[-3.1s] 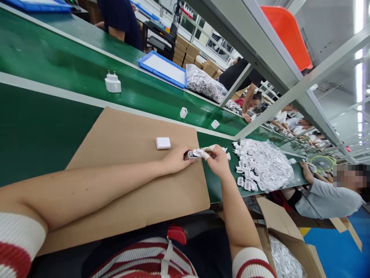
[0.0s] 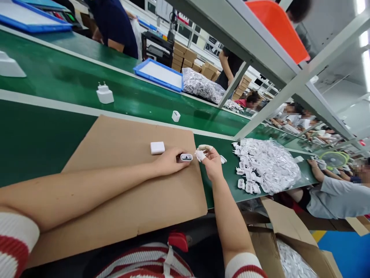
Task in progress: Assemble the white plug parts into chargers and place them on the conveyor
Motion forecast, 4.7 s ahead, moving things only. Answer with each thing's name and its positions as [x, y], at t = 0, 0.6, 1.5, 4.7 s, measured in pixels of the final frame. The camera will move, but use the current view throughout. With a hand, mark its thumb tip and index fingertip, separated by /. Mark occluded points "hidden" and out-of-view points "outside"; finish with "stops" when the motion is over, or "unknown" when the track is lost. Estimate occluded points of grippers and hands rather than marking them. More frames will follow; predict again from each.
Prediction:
white two-pin plug cap: [201, 155] [181, 155] [185, 157] hidden
white charger housing: [176, 116] [176, 116] [176, 116] [217, 160]
left hand: [190, 162]/[188, 157] [188, 161]/[186, 159] [188, 162]/[184, 162] [201, 160]/[199, 159]
right hand: [196, 153]/[199, 147] [192, 156]/[185, 154] [192, 157]/[185, 157] [208, 148]/[208, 150]

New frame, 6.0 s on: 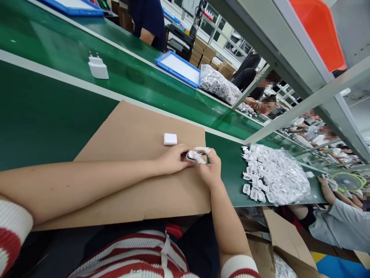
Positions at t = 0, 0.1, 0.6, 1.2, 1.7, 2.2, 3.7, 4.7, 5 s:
white charger housing: [190, 156] [189, 157] [190, 158] [206, 139] [169, 100] [114, 70] stops
white two-pin plug cap: [196, 157] [192, 158] [194, 158] [209, 135] [169, 96] [111, 59] stops
white charger housing: [170, 139] [170, 139] [170, 139] [170, 139] [170, 139] [171, 141] [191, 147] stops
white two-pin plug cap: hidden hidden hidden hidden hidden [227, 149] [201, 145] [193, 146] [193, 146]
left hand: [196, 163]/[193, 157] [196, 163]/[192, 158] [195, 163]/[191, 159] [195, 139]/[191, 130] [170, 103]/[161, 94] [178, 149]/[178, 142] [196, 153]/[193, 148] stops
right hand: [197, 156]/[194, 150] [196, 157]/[193, 151] [198, 159]/[191, 152] [229, 150]/[236, 145] [236, 160]/[238, 155] [227, 150]/[227, 144] [200, 146]/[198, 142] [197, 149]/[192, 149] [196, 149]/[191, 144]

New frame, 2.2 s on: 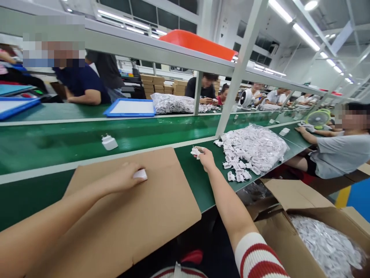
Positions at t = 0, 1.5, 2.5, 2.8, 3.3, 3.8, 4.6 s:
white charger housing: [139, 175] [158, 169] [157, 171] [158, 170] [161, 171] [149, 167] [157, 165]
white two-pin plug cap: [196, 152] [155, 163] [155, 168] [158, 168] [161, 168] [144, 160] [156, 159]
left hand: [145, 179]/[145, 172] [164, 172]/[163, 169] [163, 173]/[161, 171] [163, 173]/[161, 171] [162, 173]/[159, 174] [154, 167]/[159, 165] [155, 168]/[153, 162]
right hand: [195, 153]/[194, 148] [164, 165]/[160, 162] [166, 168]/[160, 171] [165, 169]/[158, 167] [162, 170]/[159, 161] [157, 173]/[152, 158] [156, 172]/[155, 157]

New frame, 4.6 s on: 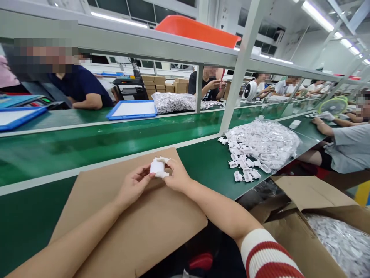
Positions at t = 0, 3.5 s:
white charger housing: [158, 168] outside
white two-pin plug cap: [157, 161] outside
left hand: [155, 171]/[155, 165] outside

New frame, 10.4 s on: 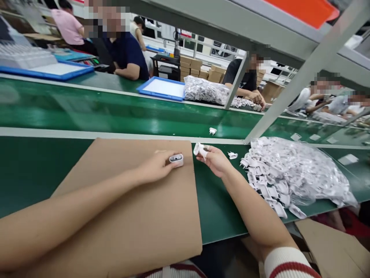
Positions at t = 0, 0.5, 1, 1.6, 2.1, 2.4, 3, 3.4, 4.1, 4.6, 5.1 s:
white charger housing: [176, 159] [171, 160] [166, 161] [162, 161] [169, 161] [167, 162] [165, 155] [146, 117] [88, 104] stops
white two-pin plug cap: [200, 151] [168, 150] [154, 156] [155, 158] [168, 159] [165, 160] [161, 150] [145, 113] hidden hidden hidden
white two-pin plug cap: [213, 130] [213, 130] [213, 130] [213, 130] [213, 130] [213, 130] [213, 130] [213, 130] [180, 138] [192, 156] [197, 156]
white two-pin plug cap: [232, 155] [232, 155] [232, 155] [232, 155] [232, 155] [232, 155] [232, 155] [225, 153] [210, 149] stops
left hand: [181, 162]/[183, 155] [180, 168]/[181, 163] [181, 168]/[179, 165] [180, 168]/[176, 166] [182, 168]/[181, 167] [182, 169]/[180, 167] [180, 159]/[178, 155] [152, 123]/[143, 121] [195, 142]/[192, 139] [201, 159]/[203, 153] [201, 158]/[199, 158]
right hand: [197, 152]/[197, 148] [183, 159]/[186, 151] [180, 160]/[178, 158] [179, 161]/[175, 161] [184, 163]/[176, 161] [184, 163]/[177, 161] [184, 158]/[184, 144] [213, 150]/[229, 144] [210, 152]/[209, 146] [208, 152]/[208, 145] [211, 152]/[207, 143]

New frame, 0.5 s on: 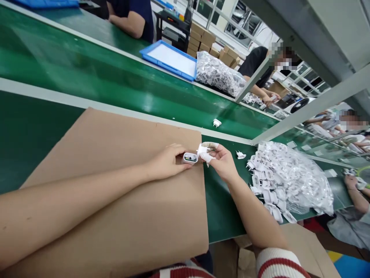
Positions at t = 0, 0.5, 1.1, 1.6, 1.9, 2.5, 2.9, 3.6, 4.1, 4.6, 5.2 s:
white charger housing: [190, 158] [185, 158] [183, 159] [202, 167] [202, 169] [208, 163] [170, 99] [103, 65] stops
white two-pin plug cap: [203, 153] [185, 158] [183, 158] [212, 169] [211, 172] [217, 163] [170, 94] hidden hidden hidden [97, 46]
white two-pin plug cap: [217, 123] [217, 123] [217, 123] [217, 123] [217, 123] [217, 123] [217, 123] [184, 124] [193, 146] [198, 147] [204, 143]
white two-pin plug cap: [240, 155] [240, 155] [240, 155] [240, 155] [240, 155] [240, 155] [234, 152] [221, 146] [220, 148] [222, 147] [226, 144]
left hand: [193, 165]/[193, 158] [194, 164]/[190, 160] [194, 165]/[188, 161] [197, 165]/[193, 163] [197, 166]/[191, 162] [192, 154]/[190, 148] [160, 103]/[150, 97] [209, 136]/[204, 131] [212, 156]/[214, 150] [213, 155]/[210, 154] [215, 148]/[219, 143]
right hand: [200, 156]/[202, 147] [195, 156]/[193, 153] [194, 157]/[189, 156] [197, 159]/[189, 156] [197, 159]/[190, 155] [198, 153]/[199, 138] [223, 147]/[240, 144] [220, 149]/[219, 142] [217, 148]/[218, 140] [221, 149]/[220, 139] [224, 147]/[221, 140]

